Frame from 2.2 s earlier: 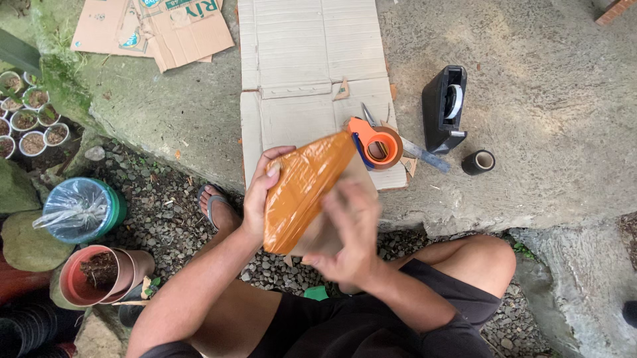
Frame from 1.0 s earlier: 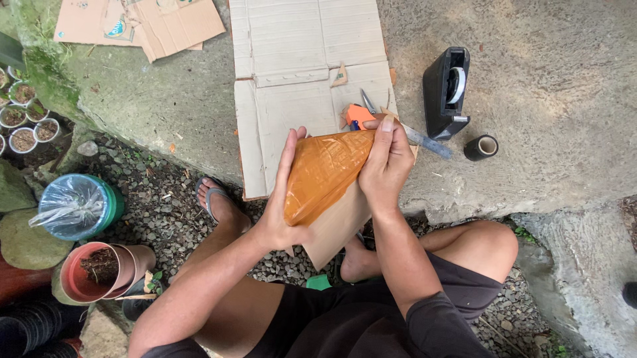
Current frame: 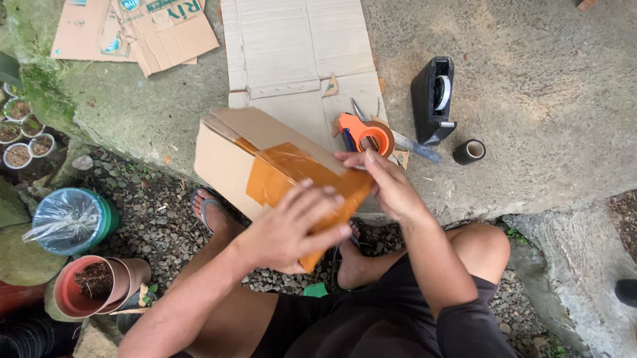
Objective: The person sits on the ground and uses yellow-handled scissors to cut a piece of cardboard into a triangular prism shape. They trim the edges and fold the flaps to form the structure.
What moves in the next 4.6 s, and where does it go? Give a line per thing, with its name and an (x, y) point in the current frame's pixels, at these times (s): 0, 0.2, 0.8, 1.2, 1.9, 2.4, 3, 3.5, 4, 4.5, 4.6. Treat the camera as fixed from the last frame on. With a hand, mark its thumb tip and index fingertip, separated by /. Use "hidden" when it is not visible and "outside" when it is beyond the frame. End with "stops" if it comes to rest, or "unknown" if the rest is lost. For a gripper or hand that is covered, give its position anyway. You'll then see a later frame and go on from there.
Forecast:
triangular cardboard box with orange-brown tape: (279, 179) (304, 188) (311, 133) (294, 139) (313, 151) (315, 154) (322, 162) (338, 154) (337, 178) (333, 194) (333, 194)
left hand: (301, 271)/(349, 229) (322, 267)/(355, 260) (305, 213)/(274, 170) (299, 202)/(276, 172) (291, 185)/(291, 169) (287, 173)/(297, 165) (289, 176)/(298, 170) (309, 224)/(271, 162) (310, 216)/(285, 155) (322, 219)/(280, 154) (322, 218)/(278, 155)
right hand: (369, 153)/(347, 161) (345, 183)/(331, 173) (340, 186)/(358, 144) (325, 200)/(346, 153) (340, 187)/(346, 158) (352, 170)/(345, 160) (347, 182)/(346, 160) (349, 181)/(347, 172) (352, 195)/(358, 169) (343, 222)/(377, 165) (343, 223)/(377, 165)

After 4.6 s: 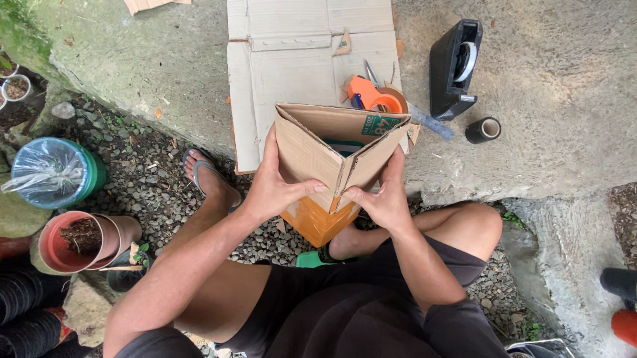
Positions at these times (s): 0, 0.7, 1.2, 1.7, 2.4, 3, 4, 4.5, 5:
triangular cardboard box with orange-brown tape: (336, 164) (337, 157) (342, 191) (341, 159) (333, 148) (332, 142) (289, 133) (290, 132) (305, 140)
left hand: (324, 188)/(281, 116) (327, 193)/(285, 131) (310, 202)/(282, 164) (326, 196)/(273, 117) (317, 179)/(278, 102) (332, 192)/(265, 106) (251, 107)/(280, 100) (259, 117)/(261, 98) (286, 137)/(270, 96)
right hand: (345, 195)/(386, 136) (328, 201)/(401, 124) (422, 153)/(378, 133) (320, 198)/(410, 148) (336, 186)/(397, 126) (327, 184)/(392, 124) outside (352, 235)/(379, 205) (324, 189)/(342, 154)

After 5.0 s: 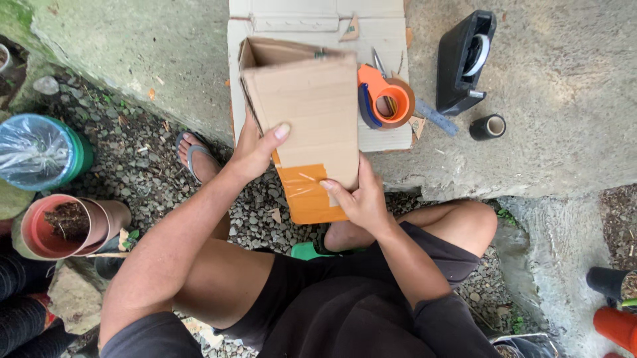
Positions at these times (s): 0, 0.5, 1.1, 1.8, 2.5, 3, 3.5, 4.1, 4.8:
triangular cardboard box with orange-brown tape: (309, 129) (315, 163) (219, 117) (258, 142) (316, 166) (328, 170) (301, 155) (316, 170) (309, 176)
orange and blue packing tape dispenser: (384, 98) (384, 98) (384, 98) (393, 90) (416, 0) (427, 26) (427, 26) (427, 26) hidden
yellow-handled scissors: (378, 63) (378, 63) (378, 63) (378, 63) (378, 63) (387, 78) (427, 119) (437, 262) (442, 259)
left hand: (289, 125)/(273, 81) (312, 189)/(288, 111) (253, 156)/(245, 105) (265, 189)/(234, 89) (298, 198)/(269, 92) (304, 208)/(285, 91) (306, 194)/(296, 122) (309, 202)/(301, 123) (312, 224)/(312, 141)
right hand: (325, 181)/(346, 145) (344, 204)/(369, 154) (446, 139)/(450, 131) (368, 123)/(377, 107) (397, 38)/(421, 10) (381, 100)/(394, 81) (419, 155)/(421, 142) (447, 325)/(466, 279) (440, 310)/(461, 286)

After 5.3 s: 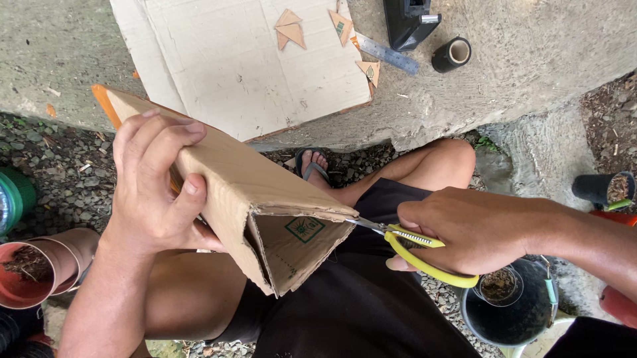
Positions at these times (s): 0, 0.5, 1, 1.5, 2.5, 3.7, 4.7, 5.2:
yellow-handled scissors: (403, 241) (402, 249) (395, 249) (396, 245) (390, 248) (385, 238) (389, 245) (392, 247)
left hand: (261, 227)/(214, 165) (258, 227)/(216, 181) (266, 235)/(228, 195) (259, 238)/(223, 199) (260, 249)/(229, 213) (255, 243)/(217, 223) (254, 248)/(216, 225) (215, 238)/(201, 212)
right hand: (392, 270)/(437, 252) (390, 268)/(433, 260) (378, 266)/(426, 260) (390, 260)/(418, 253) (384, 262)/(409, 253) (371, 251)/(403, 241) (380, 259)/(395, 245) (389, 263)/(403, 246)

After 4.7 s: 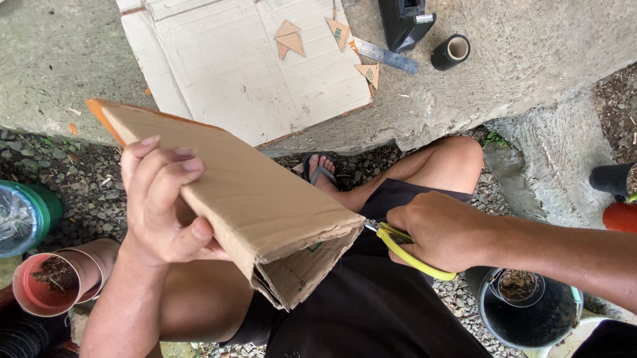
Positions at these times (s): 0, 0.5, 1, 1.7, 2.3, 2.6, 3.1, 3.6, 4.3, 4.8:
triangular cardboard box with orange-brown tape: (242, 199) (238, 199) (238, 200) (233, 201) (270, 170) (278, 177) (285, 218) (264, 147) (217, 125) (221, 94)
yellow-handled scissors: (394, 242) (398, 245) (398, 242) (405, 201) (395, 171) (394, 114) (295, 86) (335, 75) (341, 137) (335, 141)
left hand: (261, 249)/(221, 224) (223, 239)/(207, 213) (243, 256)/(224, 231) (141, 190)/(155, 145) (252, 218)/(181, 96) (248, 230)/(226, 102) (245, 240)/(280, 128) outside (151, 162)/(208, 92) (185, 105)/(216, 76)
right hand: (387, 257)/(402, 243) (396, 261)/(410, 244) (386, 260)/(420, 249) (402, 228)/(423, 209) (373, 180)/(373, 167) (361, 149)/(360, 123) (299, 152)/(281, 113) (317, 108)/(337, 88) (312, 136)/(327, 127) (303, 139)/(319, 130)

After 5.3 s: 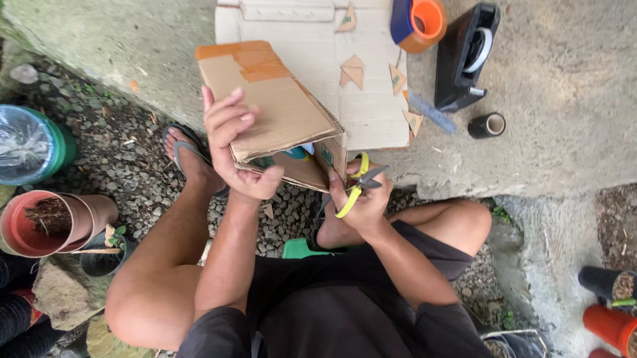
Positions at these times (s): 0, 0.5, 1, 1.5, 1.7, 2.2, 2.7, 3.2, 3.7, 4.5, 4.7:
triangular cardboard box with orange-brown tape: (274, 114) (267, 117) (271, 122) (267, 127) (268, 127) (270, 129) (271, 130) (275, 131) stops
yellow-handled scissors: (358, 184) (378, 261) (359, 244) (360, 243) (360, 241) (360, 234) (357, 227) stops
left hand: (277, 164)/(249, 120) (269, 180)/(242, 164) (277, 192)/(251, 177) (275, 200)/(247, 185) (280, 203)/(252, 188) (287, 204)/(261, 190) (288, 203)/(263, 192) (299, 204)/(273, 195) stops
right hand: (330, 173)/(350, 169) (367, 279)/(377, 271) (342, 253)/(375, 267) (342, 248)/(373, 269) (343, 247)/(368, 271) (344, 239)/(367, 256) (343, 229)/(353, 243) (342, 229)/(351, 245) (346, 237)/(362, 255) (348, 233)/(347, 231) (354, 233)/(351, 236)

